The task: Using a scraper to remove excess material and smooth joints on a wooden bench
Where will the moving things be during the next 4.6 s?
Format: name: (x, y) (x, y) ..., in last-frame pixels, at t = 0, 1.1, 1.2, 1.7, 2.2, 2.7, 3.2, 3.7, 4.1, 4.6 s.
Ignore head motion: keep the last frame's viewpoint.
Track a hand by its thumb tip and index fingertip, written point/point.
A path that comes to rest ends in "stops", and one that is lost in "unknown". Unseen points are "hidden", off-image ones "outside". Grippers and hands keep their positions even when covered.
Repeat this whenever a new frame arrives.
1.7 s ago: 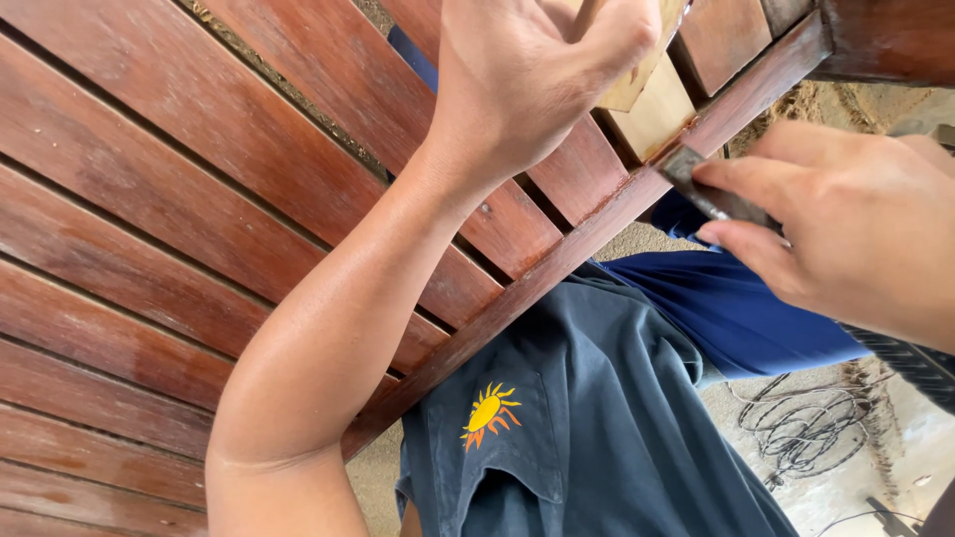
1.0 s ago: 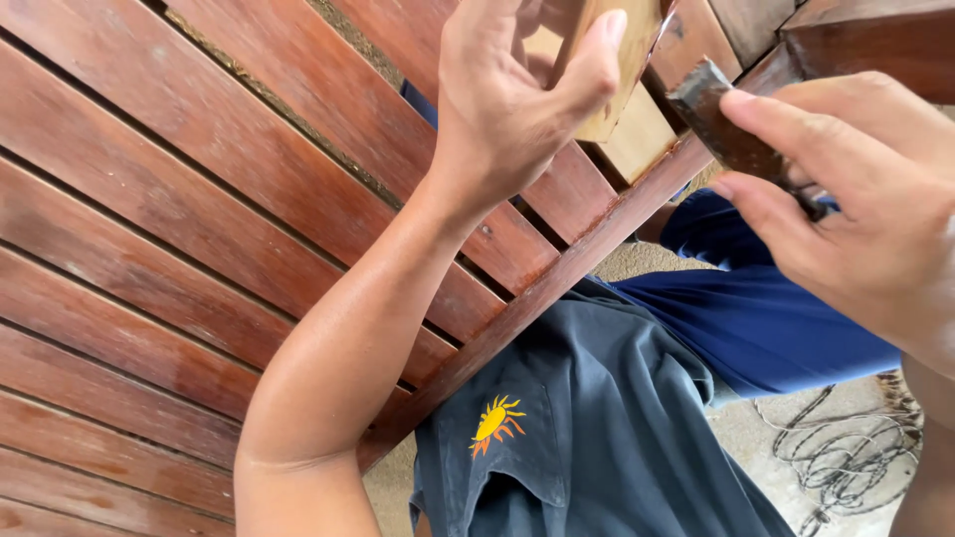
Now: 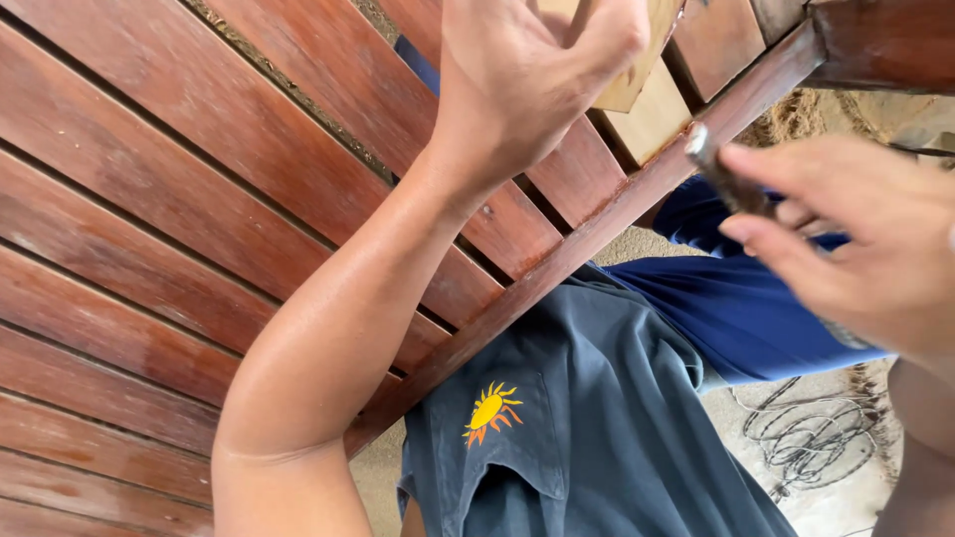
metal scraper with black handle: (761, 216) (722, 246) (729, 252) (722, 248) (737, 240) (793, 203) (775, 137) (808, 125) (783, 126) (761, 127)
small wooden board with brown filler: (642, 42) (620, 54) (622, 55) (629, 59) (632, 58) (681, 25) (672, 39) (700, 18) (691, 7) (689, 22)
left hand: (611, 4)/(596, 15) outside/(547, 44) (616, 7)/(545, 44) outside/(566, 52) (617, 5)/(556, 45) outside (651, 3)/outside (673, 2)/outside (666, 2)/outside outside
right hand: (726, 218)/(729, 144) (675, 242)/(675, 176) (680, 251)/(682, 188) (679, 246)/(681, 183) (684, 238)/(683, 175) (727, 205)/(752, 133) (700, 126)/(739, 50) (742, 126)/(789, 49) (723, 125)/(756, 46) (716, 115)/(760, 68)

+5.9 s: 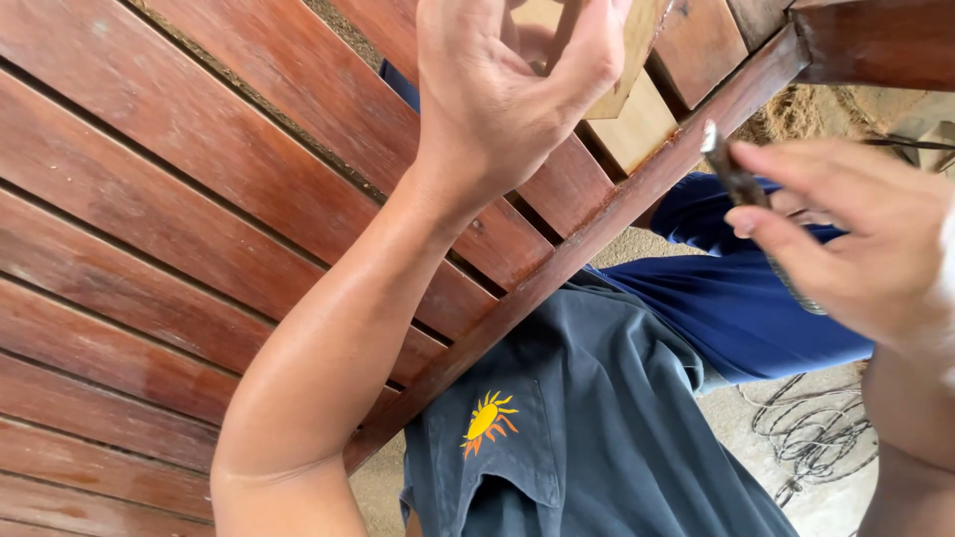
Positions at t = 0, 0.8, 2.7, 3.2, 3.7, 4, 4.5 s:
metal scraper with black handle: (758, 212) (757, 235) (757, 206) (779, 217) (796, 251) (812, 271) (752, 282)
small wooden board with brown filler: (630, 45) (623, 42) (610, 50) (607, 55) (638, 7) outside (586, 7)
left hand: outside (588, 5)/outside (573, 8)/(564, 14) (576, 9)/(546, 36) unknown
right hand: (731, 207)/(741, 147) (703, 224)/(706, 174) (712, 201)/(711, 159) (724, 204)/(733, 146) (753, 257)/(742, 194) (757, 205)/(771, 147) (691, 212)/(706, 153)

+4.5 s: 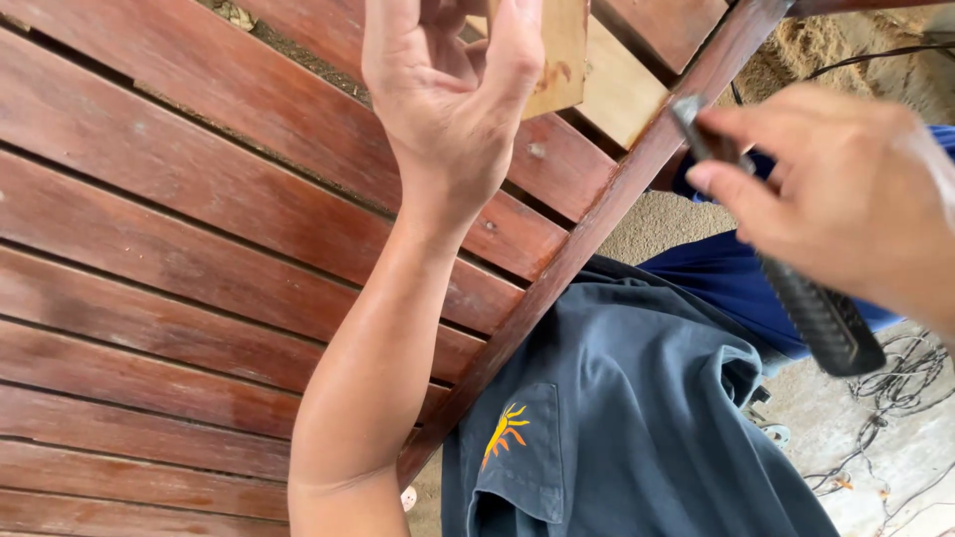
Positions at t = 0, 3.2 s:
metal scraper with black handle: (768, 239) (918, 148)
small wooden board with brown filler: (549, 37) (528, 54)
right hand: (696, 181)/(702, 120) (840, 112)/(856, 7)

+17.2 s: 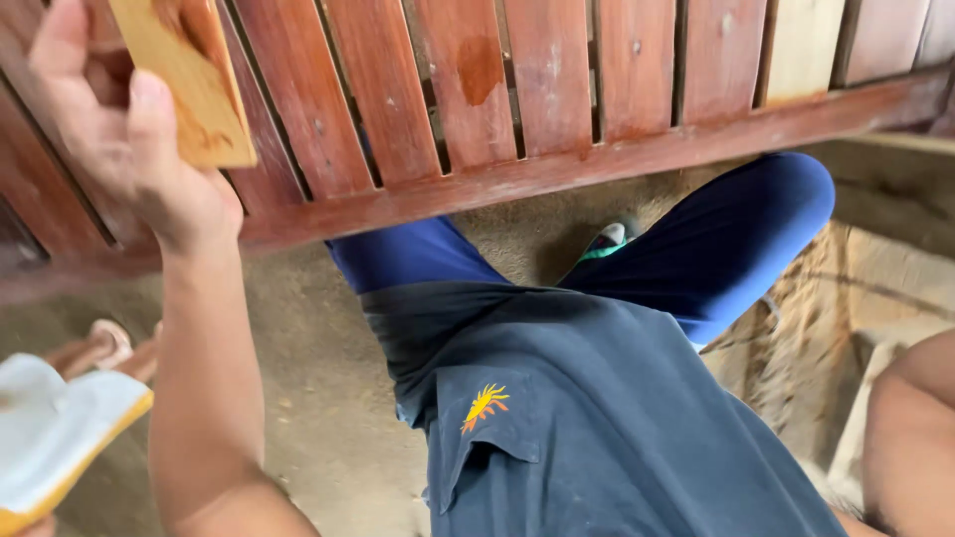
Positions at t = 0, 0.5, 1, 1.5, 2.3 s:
metal scraper with black handle: hidden (726, 476) (467, 367) (270, 252) (290, 256)
small wooden board with brown filler: (187, 63) (152, 52) (125, 147) (177, 121) (209, 159)
left hand: (145, 85)/(82, 20) (110, 67)/outside (112, 127)/(105, 98) (174, 151)/(149, 74) (178, 159)/(197, 89)

